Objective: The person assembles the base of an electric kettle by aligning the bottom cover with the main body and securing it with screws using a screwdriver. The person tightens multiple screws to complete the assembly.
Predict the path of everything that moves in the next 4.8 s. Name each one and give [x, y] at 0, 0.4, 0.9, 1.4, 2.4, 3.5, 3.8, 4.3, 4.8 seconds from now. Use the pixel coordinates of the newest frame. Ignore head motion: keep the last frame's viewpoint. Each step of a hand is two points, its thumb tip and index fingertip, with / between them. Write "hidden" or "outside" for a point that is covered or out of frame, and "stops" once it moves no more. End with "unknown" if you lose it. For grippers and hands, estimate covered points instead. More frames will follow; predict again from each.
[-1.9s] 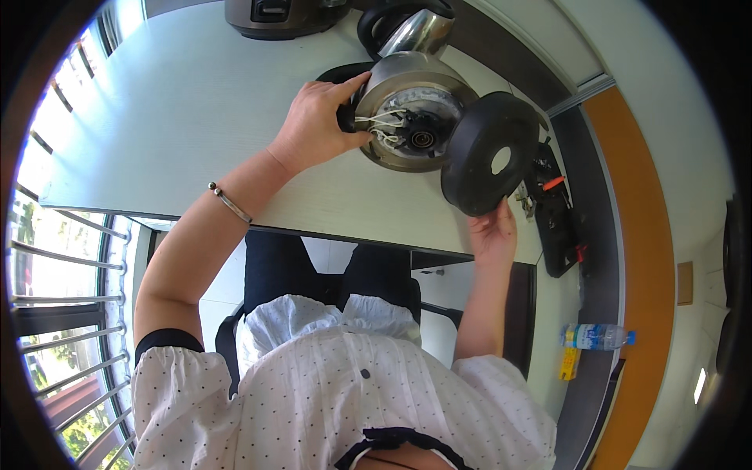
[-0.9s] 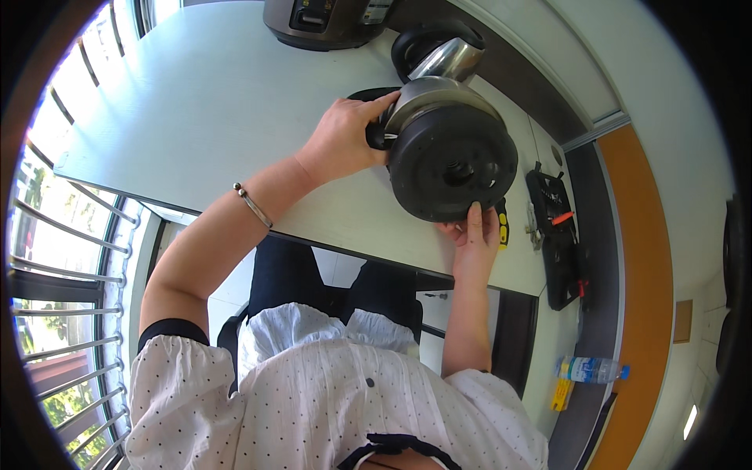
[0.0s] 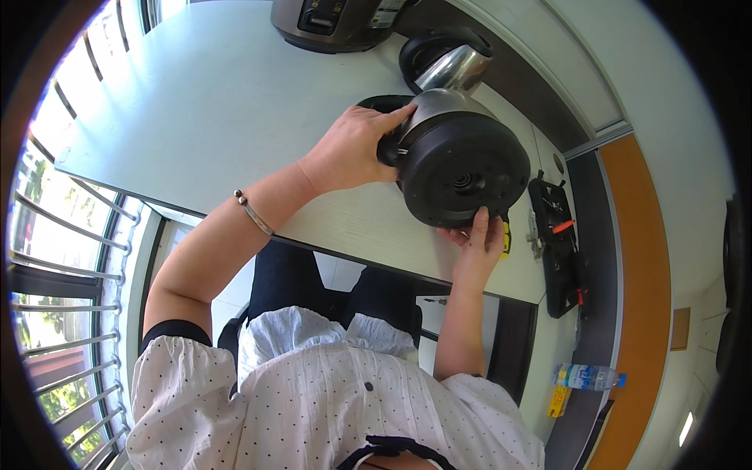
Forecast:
left hand: [395, 171]/[418, 103] [395, 175]/[418, 106] [400, 180]/[424, 110] [411, 192]/[427, 108] [414, 192]/[425, 112] [423, 196]/[429, 122] [423, 201]/[432, 118] stops
right hand: [484, 208]/[476, 207] [487, 208]/[477, 208] [486, 209]/[476, 208] [474, 208]/[483, 203] [426, 207]/[516, 155] [440, 189]/[523, 158] [442, 189]/[528, 162] [442, 188]/[529, 164] [449, 184]/[535, 165]

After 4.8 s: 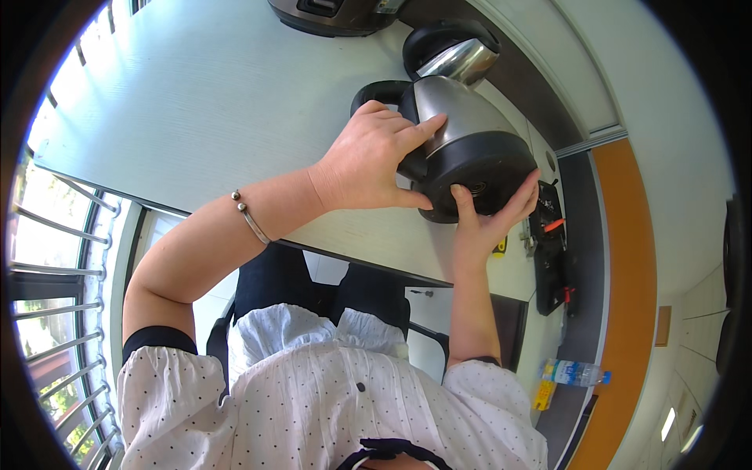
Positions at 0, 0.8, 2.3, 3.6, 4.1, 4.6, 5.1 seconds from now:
stainless steel kettle body with black handle: [458, 120] [456, 115] [452, 121] [465, 120] [465, 124] [468, 133] [470, 139]
round black kettle bottom cover: [478, 177] [467, 175] [410, 163] [463, 129] [465, 133] [471, 143] [474, 150]
left hand: [421, 201]/[448, 115] [414, 194]/[430, 109] [338, 163]/[358, 120] [431, 123]/[411, 100] [436, 127]/[413, 90] [418, 190]/[418, 76] [414, 198]/[421, 84]
right hand: [453, 184]/[541, 171] [446, 188]/[533, 176] [445, 203]/[488, 174] [511, 149]/[511, 131] [524, 153]/[515, 127] [527, 166]/[518, 137] [523, 171]/[519, 143]

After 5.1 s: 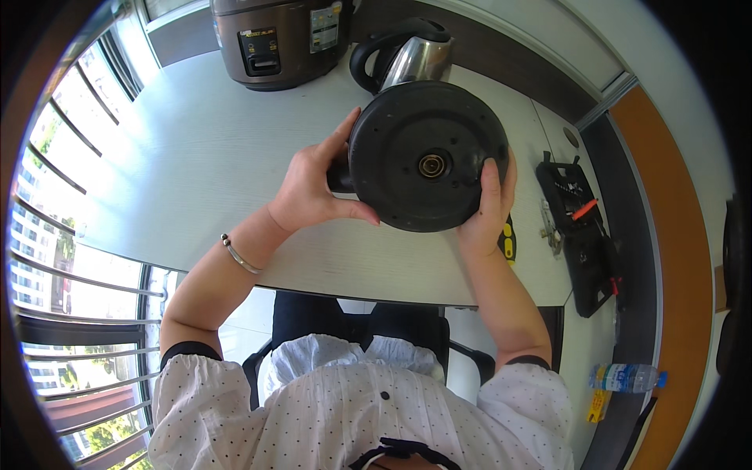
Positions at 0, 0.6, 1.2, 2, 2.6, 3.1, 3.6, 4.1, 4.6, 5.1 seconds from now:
left hand: [376, 226]/[357, 111] [374, 209]/[355, 111] [374, 207]/[357, 111] [372, 205]/[356, 114] [371, 205]/[354, 112] [369, 190]/[351, 114] [366, 185]/[351, 113] stops
right hand: [492, 162]/[489, 130] [491, 164]/[489, 127] [496, 165]/[490, 126] [490, 167]/[490, 130] [482, 165]/[489, 128] [475, 168]/[486, 128] [464, 164]/[484, 125] stops

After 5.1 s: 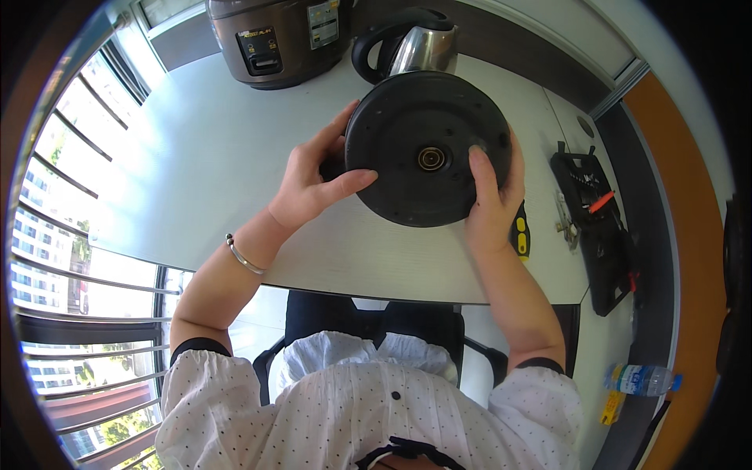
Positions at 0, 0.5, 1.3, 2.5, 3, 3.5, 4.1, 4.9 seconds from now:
left hand: [371, 177]/[356, 107] [371, 175]/[354, 105] [372, 177]/[353, 108] [374, 179]/[353, 116] [371, 179]/[352, 120] [371, 178]/[353, 116] [370, 176]/[352, 118] [367, 172]/[341, 111]
right hand: [474, 150]/[492, 116] [472, 151]/[491, 114] [476, 149]/[492, 115] [464, 149]/[483, 112] [466, 147]/[480, 110] stops

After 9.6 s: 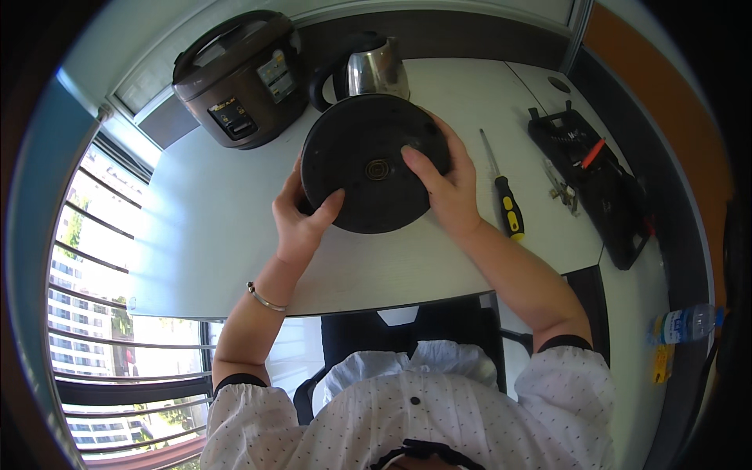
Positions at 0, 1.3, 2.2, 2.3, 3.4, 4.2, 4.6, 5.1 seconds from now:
small metal screw: hidden [473, 174] hidden hidden [395, 145] [390, 142] [392, 144] [387, 139]
right hand: [406, 155]/[421, 115] [481, 167]/[479, 162] [480, 163]/[479, 165] [480, 162]/[479, 164] [405, 151]/[401, 141] [400, 149]/[398, 142] stops

